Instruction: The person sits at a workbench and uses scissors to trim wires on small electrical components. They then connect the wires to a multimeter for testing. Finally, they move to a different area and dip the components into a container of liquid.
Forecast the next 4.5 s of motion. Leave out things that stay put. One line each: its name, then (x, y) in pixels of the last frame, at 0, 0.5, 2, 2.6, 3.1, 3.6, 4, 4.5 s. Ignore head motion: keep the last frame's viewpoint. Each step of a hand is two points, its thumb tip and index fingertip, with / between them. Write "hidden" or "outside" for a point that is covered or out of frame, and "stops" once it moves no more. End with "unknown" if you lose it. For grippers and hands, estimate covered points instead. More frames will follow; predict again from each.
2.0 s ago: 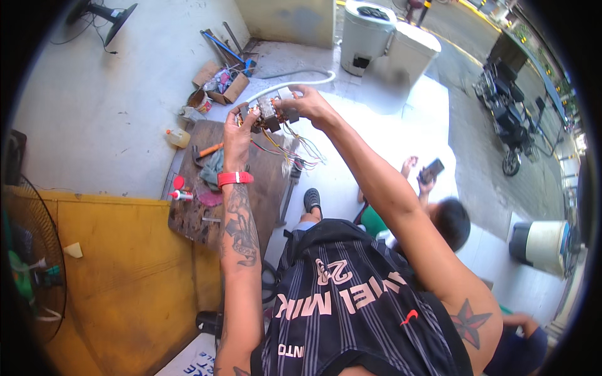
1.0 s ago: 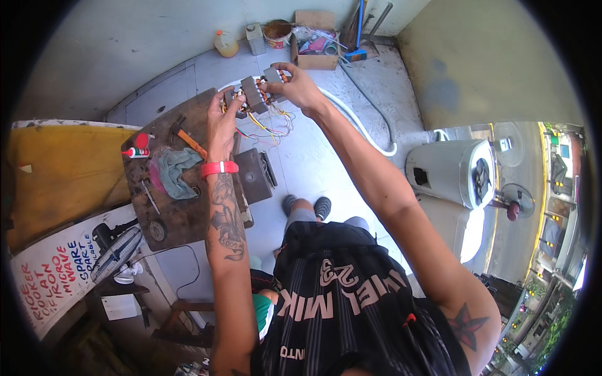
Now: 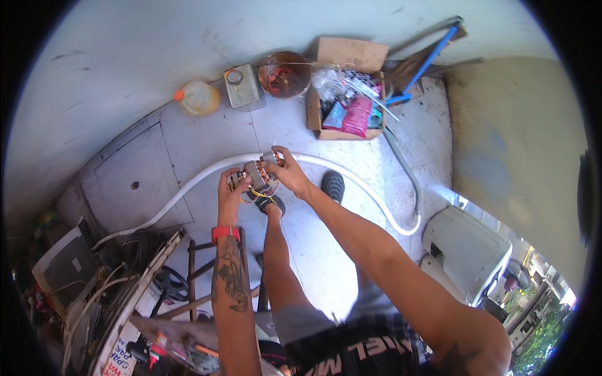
small motor stator with wires: (238, 179) (245, 134) hidden (245, 140) stops
large motor stator with wires: (256, 173) (257, 130) hidden (257, 131) stops
large motor stator with wires: (274, 161) (268, 123) hidden (270, 124) stops
rectangular metal tin: (244, 87) (244, 87) (244, 87) (239, 87) (219, 99) (194, 124) stops
plastic jug with orange cap: (198, 98) (198, 98) (198, 98) (198, 98) (198, 98) (191, 102) (179, 119) (163, 127)
long screwdriver: (318, 65) (318, 65) (318, 65) (318, 65) (318, 65) (318, 65) (318, 65) (303, 70)
left hand: (249, 177)/(240, 168) (253, 133)/(248, 128) (313, 92)/(310, 85) (256, 98)/(216, 92) (239, 109)/(203, 102) (197, 110)/(190, 114) (175, 128)/(173, 130) (167, 140)/(159, 150)
right hand: (264, 164)/(272, 149) (263, 122)/(272, 118) (362, 134)/(364, 142) (374, 171)/(374, 173) (316, 150)/(319, 147) (276, 155)/(280, 151) (304, 110)/(310, 103) (332, 73)/(328, 63)

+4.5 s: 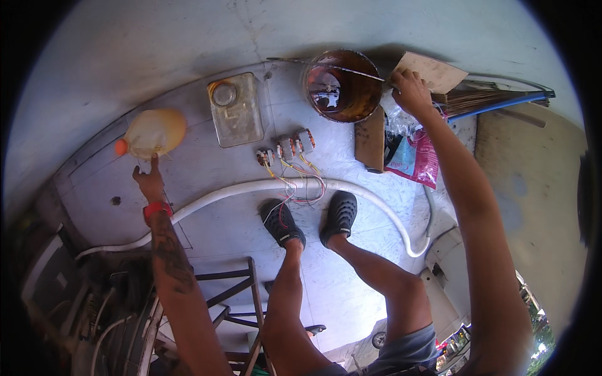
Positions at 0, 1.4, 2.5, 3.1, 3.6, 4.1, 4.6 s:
round varnish-stained can: (342, 86) (334, 94) (257, 93) (252, 101) stops
long screwdriver: (362, 74) (348, 73) (340, 82) (279, 109) (206, 174) (207, 168) (214, 147)
crumpled clear plastic wrap: (400, 118) (400, 118) (400, 118) (400, 118) (337, 110) (413, 112) (415, 119)
left hand: (153, 152)/(143, 163) (312, 113)/(299, 95) (252, 119)/(245, 108) (290, 109)/(294, 99) (227, 187)/(232, 183) (209, 182)/(228, 174) (241, 174)/(247, 162)
right hand: (398, 89)/(395, 74) (392, 115)/(400, 95) (374, 119)/(378, 103) (333, 109)/(329, 92) (345, 112)/(337, 84) (421, 104)/(443, 75) (256, 200)/(253, 177)

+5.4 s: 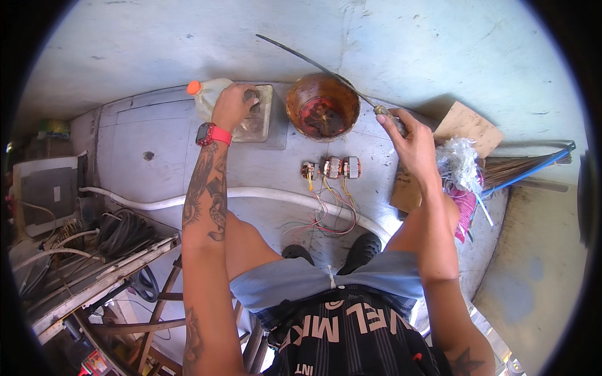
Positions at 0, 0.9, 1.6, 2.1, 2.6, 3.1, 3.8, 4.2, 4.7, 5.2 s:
large motor stator with wires: (352, 167) (352, 167) (352, 167) (352, 167) (352, 167) (352, 167) (351, 158) (311, 97) (308, 114) (310, 115)
rectangular metal tin: (257, 116) (259, 114) (269, 144) (257, 141) stops
round metal screw cap: (250, 96) (239, 152) stops
long screwdriver: (346, 84) (355, 88) (352, 83) (359, 99) (392, 181) (379, 171) stops
left hand: (255, 100)/(252, 86) (269, 125)/(228, 110) (290, 163)/(242, 147) (260, 162)/(228, 131) (303, 174)/(295, 169) (324, 187)/(318, 183) (339, 196)/(339, 197) (279, 146)/(277, 152) (288, 147)/(285, 150) (291, 150)/(285, 146)
right hand: (380, 117)/(390, 115) (386, 118)/(395, 117) (393, 115)/(403, 111) (386, 121)/(397, 120) (363, 201)/(367, 202) (362, 176)/(377, 173) (341, 176)/(349, 165) (316, 109)/(320, 98) (304, 100)/(311, 96) (323, 175)/(332, 170)

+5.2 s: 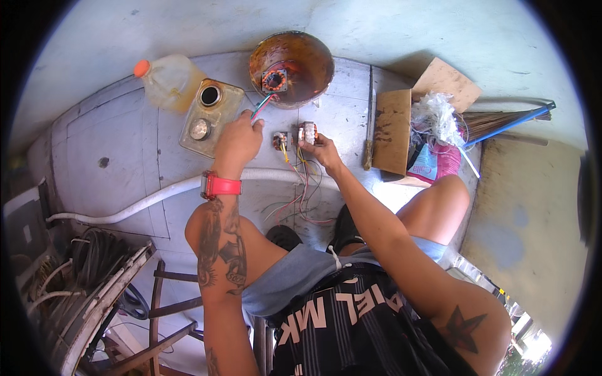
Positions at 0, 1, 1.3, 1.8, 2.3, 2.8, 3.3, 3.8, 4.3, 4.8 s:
small motor stator with wires: (280, 140) (280, 140) (280, 140) (280, 140) (287, 150) (299, 80) (295, 72) (291, 66) stops
large motor stator with wires: (308, 133) (303, 98) (301, 86) stops
rectangular metal tin: (214, 118) (214, 118) (214, 118) (214, 118) (214, 118) (214, 118) (214, 118) (214, 118) (216, 119) (221, 101)
left hand: (260, 121)/(252, 118) (296, 126)/(294, 129) (298, 138)/(295, 141) (297, 167)/(288, 172) (292, 147)/(292, 150) (291, 94)/(304, 101) (304, 132)/(296, 123) (321, 132)/(316, 122) (228, 151)/(179, 137) (216, 126)/(162, 75)
right hand: (296, 145)/(304, 138) (299, 80)/(301, 73) (294, 71)/(302, 68) (318, 119)/(313, 131) (326, 124)/(333, 101) (305, 101)/(303, 72) (282, 63)/(280, 59) (286, 59)/(289, 61) (313, 106)/(327, 90) (306, 104)/(320, 93)

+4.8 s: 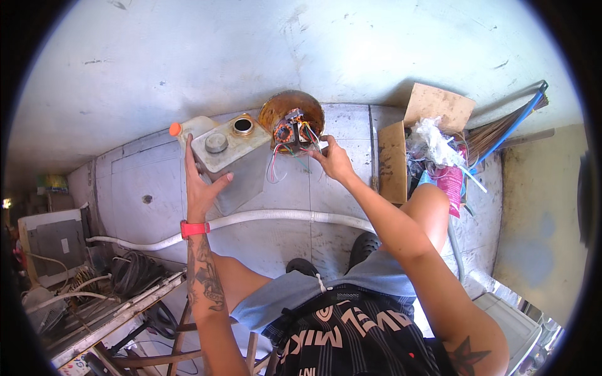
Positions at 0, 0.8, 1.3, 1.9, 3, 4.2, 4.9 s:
rectangular metal tin: (232, 158) (240, 154) (246, 151) (242, 138) (234, 135) (249, 138) (235, 132)
round metal screw cap: (216, 143) (216, 143) (249, 113) (362, 87) (370, 84) stops
right hand: (309, 152)/(322, 140) (310, 156)/(315, 153) (257, 124)/(240, 107) (363, 85)/(358, 75) (375, 87)/(367, 73) (380, 84)/(372, 72) (381, 85)/(372, 72)

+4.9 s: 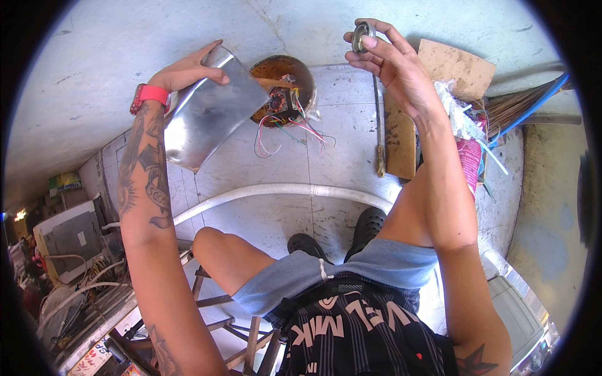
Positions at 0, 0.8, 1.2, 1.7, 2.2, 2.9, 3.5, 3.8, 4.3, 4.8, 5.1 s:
round varnish-stained can: (284, 89) (284, 89) (284, 89) (284, 89) (284, 89) (284, 89) (286, 88) (290, 89) (301, 96) (293, 103) (283, 98)
rectangular metal tin: (214, 110) (213, 126) (215, 120) (209, 133) (214, 113) stops
round metal screw cap: (361, 38) (342, 40) (341, 41) (334, 45) (313, 72) (214, 113) (209, 120) stops
left hand: (222, 81)/(217, 42) (223, 98)/(220, 56) (221, 95)/(218, 52) (215, 164)/(177, 132) (239, 120)/(199, 135) (205, 156)/(189, 149) (269, 119)/(276, 125) (283, 112)/(281, 114) (290, 115)/(282, 116) (281, 128)/(279, 129) (276, 128)/(280, 124)
right hand: (368, 38)/(359, 24) (346, 42)/(340, 27) (344, 42)/(339, 28) (330, 51)/(333, 35) (308, 86)/(316, 60) (217, 126)/(218, 100) (312, 97)/(337, 88) (315, 100)/(318, 92) (324, 116)/(315, 114) (315, 123)/(320, 111) (308, 116)/(316, 100)

